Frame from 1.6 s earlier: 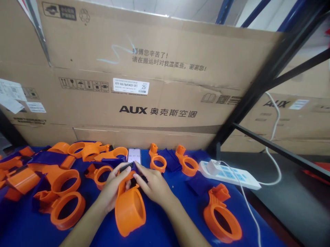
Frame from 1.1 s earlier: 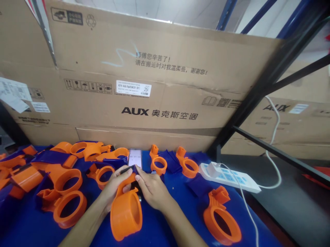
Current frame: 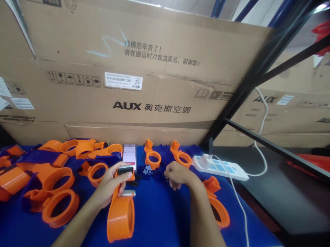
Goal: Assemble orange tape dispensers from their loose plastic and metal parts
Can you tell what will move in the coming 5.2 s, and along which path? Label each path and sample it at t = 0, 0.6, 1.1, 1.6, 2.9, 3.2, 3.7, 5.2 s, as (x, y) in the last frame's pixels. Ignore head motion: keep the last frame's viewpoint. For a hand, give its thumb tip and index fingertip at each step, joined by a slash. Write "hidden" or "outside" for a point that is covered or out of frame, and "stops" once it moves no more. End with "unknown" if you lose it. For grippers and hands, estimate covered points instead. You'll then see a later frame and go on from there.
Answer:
orange tape dispenser body: (120, 211) (120, 209) (104, 189) (107, 193) hidden (90, 196) (96, 197) (150, 183)
orange tape dispenser body: (96, 173) (96, 173) (96, 173) (96, 173) (96, 173) (96, 173) (96, 173) (87, 187)
black plastic roller piece: (125, 171) (126, 170) (142, 159) (136, 177) (135, 179) hidden hidden hidden
thin metal blade: (125, 167) (125, 167) (117, 153) (117, 155) hidden hidden hidden hidden
left hand: (132, 172)/(130, 170) (132, 171)/(131, 166) (114, 158)/(119, 158) (117, 161)/(120, 154) unknown
right hand: (164, 173)/(167, 178) (132, 175)/(126, 164) (143, 162)/(142, 160) (141, 180)/(143, 177) (135, 177)/(135, 178) (132, 195)/(131, 194) (127, 192)/(129, 189) (149, 154)/(149, 158)

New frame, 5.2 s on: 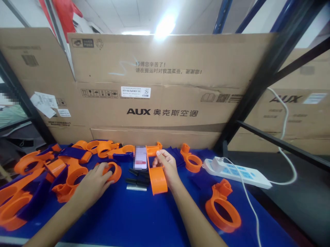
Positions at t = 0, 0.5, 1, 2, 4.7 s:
orange tape dispenser body: (157, 173) (121, 206) (105, 208) (101, 177) (101, 177)
orange tape dispenser body: (110, 172) (105, 175) (98, 178) (144, 181) hidden
blue plastic cover: hidden hidden (111, 183) (145, 169) (185, 156)
right hand: (157, 151)/(157, 155) (119, 174)/(123, 178) (108, 158)/(108, 162) (144, 161)/(143, 162) (181, 154)/(181, 148)

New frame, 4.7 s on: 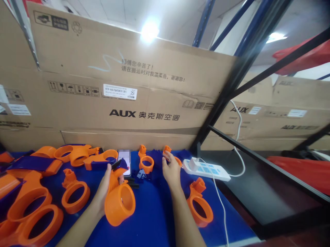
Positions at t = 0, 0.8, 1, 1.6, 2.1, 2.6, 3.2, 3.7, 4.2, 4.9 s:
orange tape dispenser body: hidden (124, 204) (125, 207) (119, 207) (114, 209) (112, 210) (114, 212) (116, 210) (119, 210) (93, 198)
small blue plastic clip: hidden (129, 173) (130, 174) (128, 170) (127, 172) (126, 174) (128, 173) (159, 167) hidden hidden
black plastic roller piece: hidden (122, 172) (124, 171) (123, 170) hidden hidden (122, 173) (121, 173) (123, 173) (124, 179)
right hand: (164, 157)/(165, 150) (129, 178)/(127, 167) (130, 178)/(127, 169) (129, 177)/(128, 164) (130, 181)/(127, 167) (129, 181)/(126, 166) (130, 179)/(126, 171) (156, 165)/(157, 170) (136, 175)/(133, 167) (130, 181)/(129, 178)

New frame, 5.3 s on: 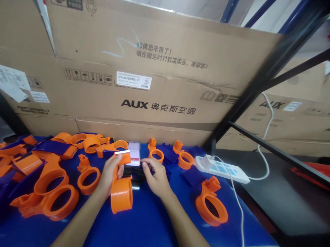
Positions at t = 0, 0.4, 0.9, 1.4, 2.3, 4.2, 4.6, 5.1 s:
orange tape dispenser body: (116, 195) (128, 205) (113, 197) (105, 190) (134, 166) (112, 158) stops
orange tape dispenser body: (115, 146) (115, 146) (115, 146) (115, 146) (115, 146) (130, 195) (142, 182) (137, 180)
small blue plastic clip: hidden hidden hidden hidden hidden hidden (150, 151) (142, 155)
black plastic roller piece: hidden hidden hidden hidden hidden (130, 152) (143, 150) (135, 153)
thin metal blade: (137, 166) (139, 168) (153, 157) (131, 187) hidden hidden hidden hidden
thin metal blade: hidden hidden hidden hidden hidden hidden (143, 146) (135, 150)
blue plastic cover: (110, 154) (110, 154) (110, 154) hidden hidden (130, 169) (142, 165) (136, 166)
right hand: (143, 165)/(140, 163) (140, 167)/(140, 167) (155, 158)/(155, 160) (140, 186)/(140, 187) (136, 181)/(139, 158) (136, 160)/(133, 149) (145, 158)/(147, 145) (139, 162)/(138, 161)

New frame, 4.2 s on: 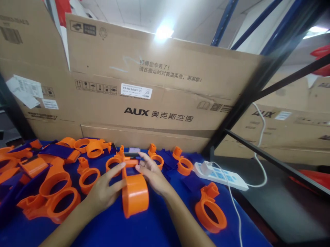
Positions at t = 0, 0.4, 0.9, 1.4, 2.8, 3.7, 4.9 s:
orange tape dispenser body: (134, 191) (141, 184) (138, 186) (131, 187) (122, 188) (126, 189) (135, 193)
small blue plastic clip: hidden (151, 155) (143, 159) (142, 161) (136, 160) (139, 163) (141, 167)
black plastic roller piece: (132, 155) (144, 154) (137, 157) (137, 159) (129, 156) (133, 160) (135, 166)
thin metal blade: hidden (144, 150) (137, 154) (137, 156) hidden hidden (135, 162)
blue plastic cover: (133, 171) (144, 167) (138, 168) (137, 170) (173, 156) (165, 154) (164, 152)
left hand: (120, 183)/(128, 179) (133, 157)/(133, 147) (136, 159)/(135, 154) (136, 159)/(135, 155) (127, 155)/(131, 162) (131, 159)/(132, 158) (139, 164)/(138, 165)
right hand: (138, 163)/(135, 153) (147, 162)/(148, 150) (140, 165)/(139, 165) (140, 167)/(142, 174) (181, 156)/(179, 148) (166, 157)/(166, 156) (142, 172)/(140, 159)

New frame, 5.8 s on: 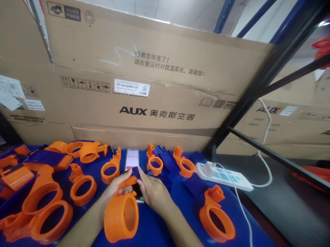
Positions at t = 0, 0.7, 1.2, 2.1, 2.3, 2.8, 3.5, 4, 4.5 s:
orange tape dispenser body: (121, 211) (128, 215) (132, 217) (132, 220) (124, 205) (125, 203) (122, 204) (115, 198) (120, 205)
small blue plastic clip: (136, 172) (138, 175) (142, 179) (172, 165) (169, 166) (166, 172) hidden hidden hidden
black plastic roller piece: hidden (130, 172) (133, 178) (142, 187) (125, 168) (126, 168) (142, 170) (136, 182) (133, 181)
thin metal blade: hidden hidden (133, 173) (142, 182) (124, 164) (126, 164) hidden hidden (126, 166)
right hand: (140, 182)/(137, 166) (139, 182)/(139, 164) (145, 184)/(141, 169) (168, 162)/(166, 162) (165, 164)/(164, 167) (167, 173)/(164, 171) (147, 173)/(143, 167) (139, 185)/(139, 184) (141, 180)/(139, 177)

